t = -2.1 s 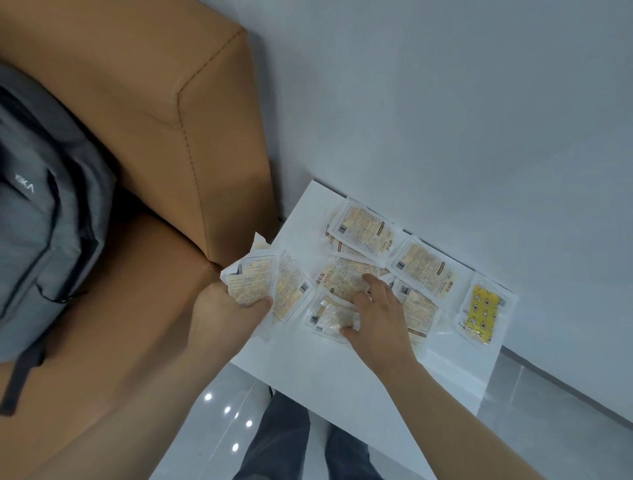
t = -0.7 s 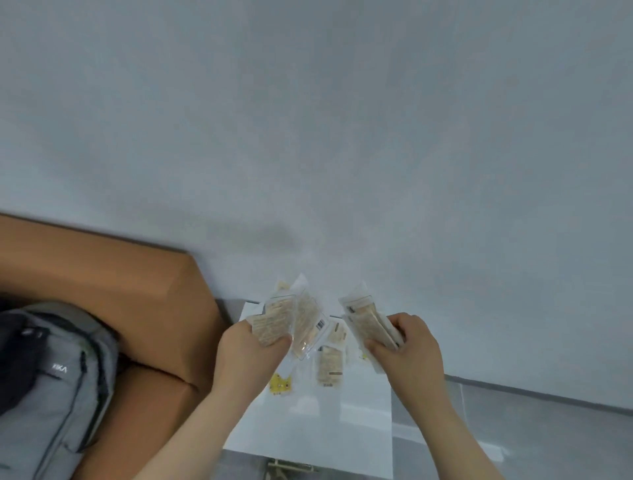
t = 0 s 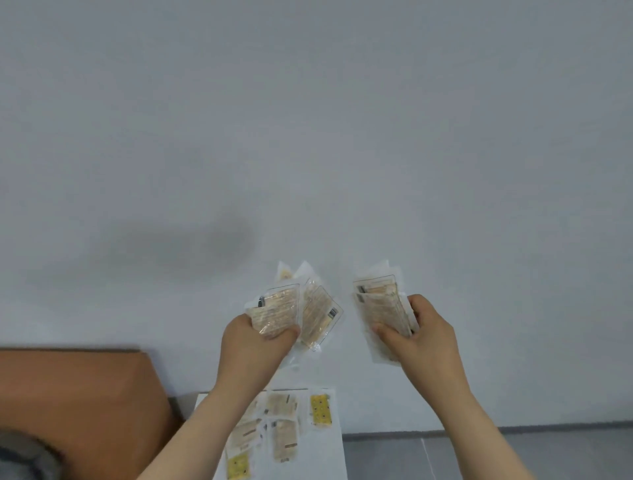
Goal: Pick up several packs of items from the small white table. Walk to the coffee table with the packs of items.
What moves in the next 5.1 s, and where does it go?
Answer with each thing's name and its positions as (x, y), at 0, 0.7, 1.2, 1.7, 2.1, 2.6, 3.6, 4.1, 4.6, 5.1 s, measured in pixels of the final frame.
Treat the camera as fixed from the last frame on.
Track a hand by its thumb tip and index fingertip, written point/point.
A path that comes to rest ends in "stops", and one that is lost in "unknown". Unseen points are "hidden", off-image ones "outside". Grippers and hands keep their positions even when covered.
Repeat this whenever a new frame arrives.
fanned bunch of beige snack packs: (293, 310) (466, 225) outside hidden hidden hidden hidden hidden hidden hidden
stack of beige snack packs: (384, 310) outside hidden hidden hidden hidden hidden hidden hidden hidden
left hand: (293, 328)/(282, 334) (466, 253)/(477, 226) unknown
right hand: (379, 325)/(390, 314) (616, 306)/outside unknown

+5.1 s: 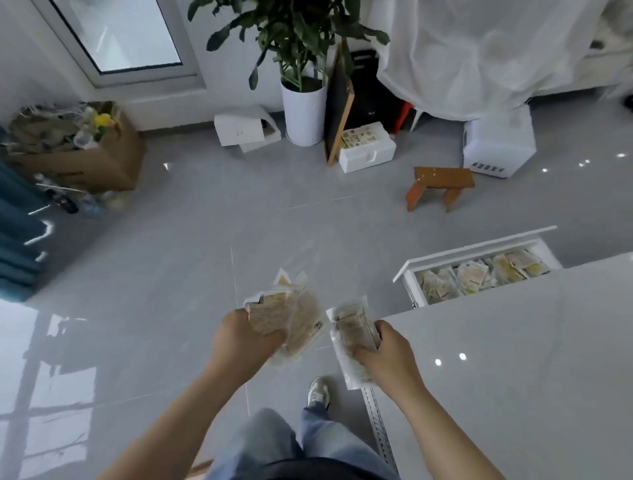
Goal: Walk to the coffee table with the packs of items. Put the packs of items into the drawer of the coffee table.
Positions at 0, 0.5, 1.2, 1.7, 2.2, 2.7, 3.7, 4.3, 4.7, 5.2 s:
fanned bunch of beige snack packs: (287, 314) (347, 191) (441, 148) (506, 151) (547, 147) (563, 185) (517, 256) (521, 270) (528, 269) (530, 257)
stack of beige snack packs: (354, 336) (396, 232) (469, 195) (526, 203) (536, 184) (530, 222) (491, 268) (487, 276) (478, 272) (494, 265)
left hand: (280, 334)/(273, 336) (338, 194)/(328, 199) (427, 150)/(421, 145) (495, 152)/(496, 143) (542, 140)/(540, 144) (557, 179)/(556, 177) (515, 252)/(517, 253) (516, 266)/(521, 266) (521, 261)/(526, 263) (512, 254)/(514, 259)
right hand: (348, 344)/(365, 345) (387, 235)/(398, 240) (461, 198)/(470, 200) (516, 207)/(521, 216) (522, 195)/(525, 202) (514, 225)/(515, 237) (484, 270)/(479, 275) (476, 278)/(472, 285) (460, 275)/(463, 289) (477, 265)/(479, 275)

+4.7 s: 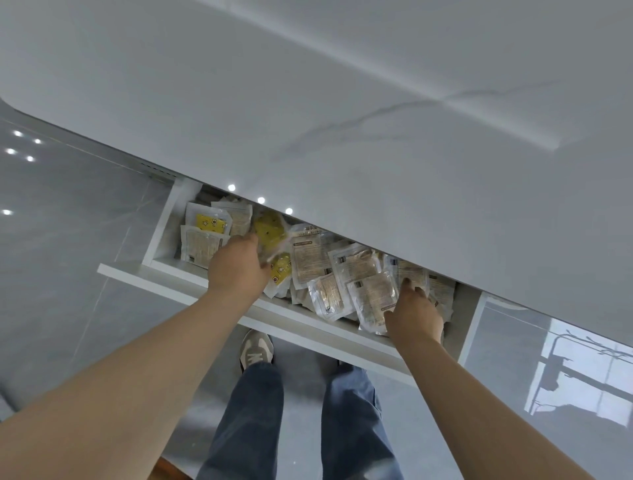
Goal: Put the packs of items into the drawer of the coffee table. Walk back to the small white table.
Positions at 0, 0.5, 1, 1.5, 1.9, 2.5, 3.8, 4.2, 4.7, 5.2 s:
fanned bunch of beige snack packs: (269, 234) (271, 254) hidden hidden hidden hidden hidden hidden hidden hidden
stack of beige snack packs: (371, 295) (373, 297) outside hidden hidden hidden hidden hidden hidden hidden
left hand: (267, 256)/(255, 245) (308, 289)/(303, 276) unknown
right hand: (400, 312)/(406, 284) (393, 317)/(391, 293) unknown

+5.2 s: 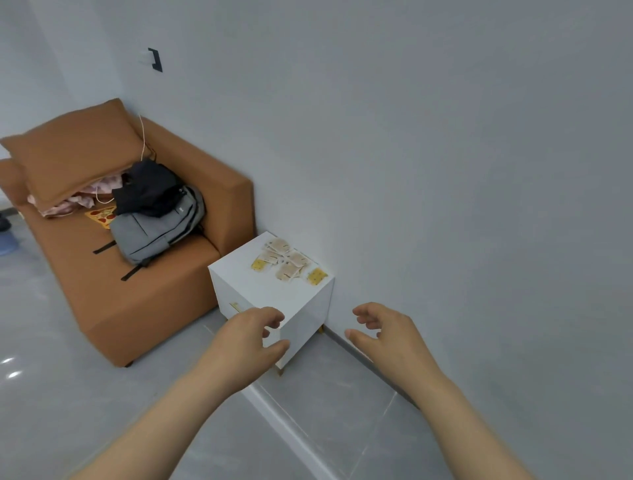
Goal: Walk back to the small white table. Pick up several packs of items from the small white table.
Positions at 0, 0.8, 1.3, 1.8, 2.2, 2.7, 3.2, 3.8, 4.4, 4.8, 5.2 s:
small bunch of clear beige snack packs: (269, 258) (269, 258) (269, 258) (269, 258) (269, 258) (267, 260) (260, 263) (259, 263) (256, 261) (254, 242) (272, 211)
bunch of snack packs with yellow front: (316, 276) (316, 276) (316, 276) (316, 275) (307, 286) (309, 288) (284, 280) (282, 278) (279, 277) (277, 262) (293, 239)
left hand: (289, 338)/(287, 314) (241, 223)/(242, 218) (259, 229)/(257, 228) (267, 252)/(255, 250) (274, 256)/(256, 252) (269, 260)/(257, 259) (253, 265)/(254, 261) (255, 264)/(254, 260) (254, 258)/(253, 256) (249, 239)/(246, 238) (264, 210)/(260, 204)
right hand: (347, 328)/(351, 307) (283, 234)/(291, 231) (300, 244)/(307, 245) (303, 268)/(314, 264) (293, 277)/(302, 275) (296, 276)/(310, 279) (282, 270)/(296, 270) (276, 265)/(294, 272) (274, 266)/(275, 265) (272, 250)/(275, 252) (287, 226)/(287, 229)

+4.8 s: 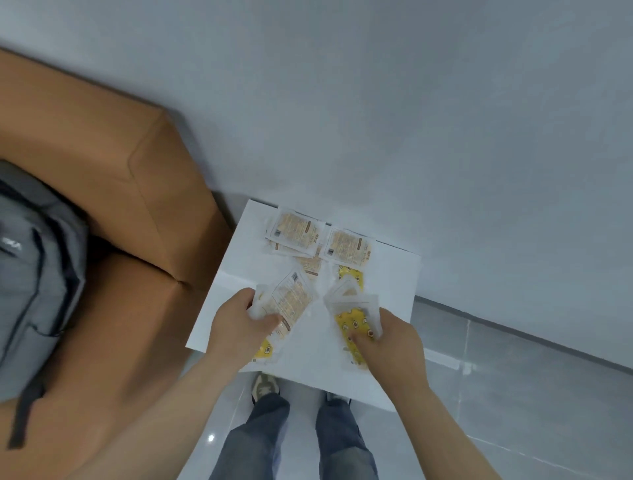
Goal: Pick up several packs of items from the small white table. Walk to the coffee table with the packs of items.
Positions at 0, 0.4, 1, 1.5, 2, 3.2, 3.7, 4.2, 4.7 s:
small bunch of clear beige snack packs: (285, 303) (397, 314) hidden hidden hidden hidden hidden hidden hidden
bunch of snack packs with yellow front: (354, 321) (481, 362) hidden hidden hidden hidden hidden hidden hidden
left hand: (276, 313)/(266, 310) (377, 333)/(371, 337) unknown
right hand: (355, 328)/(362, 328) (510, 390)/(523, 410) unknown

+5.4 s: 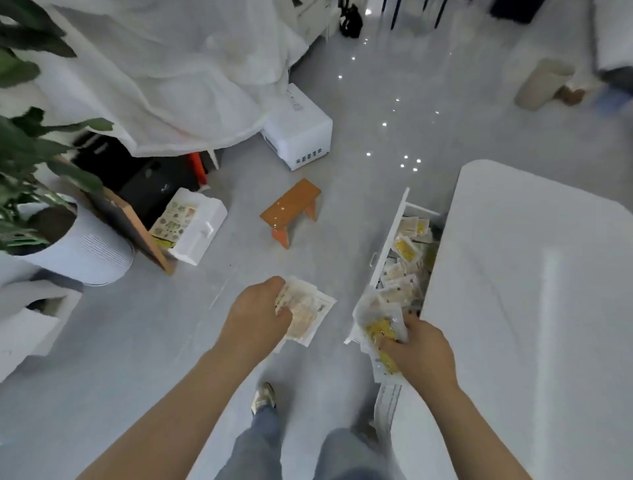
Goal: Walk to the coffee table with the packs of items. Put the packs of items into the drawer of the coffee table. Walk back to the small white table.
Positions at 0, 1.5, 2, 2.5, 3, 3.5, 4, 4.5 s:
small bunch of clear beige snack packs: (305, 311) (430, 234) (408, 269) (411, 273) (409, 275) (430, 258) hidden hidden
bunch of snack packs with yellow front: (381, 334) (424, 290) (396, 302) (396, 298) (404, 305) (416, 302) hidden hidden
left hand: (282, 306)/(279, 304) (421, 227)/(425, 221) (403, 264)/(404, 263) (402, 266)/(411, 264) (404, 264)/(412, 262) (422, 273)/(436, 279) (511, 457)/outside unknown
right hand: (385, 336)/(394, 342) (419, 299)/(417, 306) (391, 309)/(393, 313) (394, 301)/(394, 307) (399, 311)/(404, 315) (409, 318)/(420, 327) outside unknown

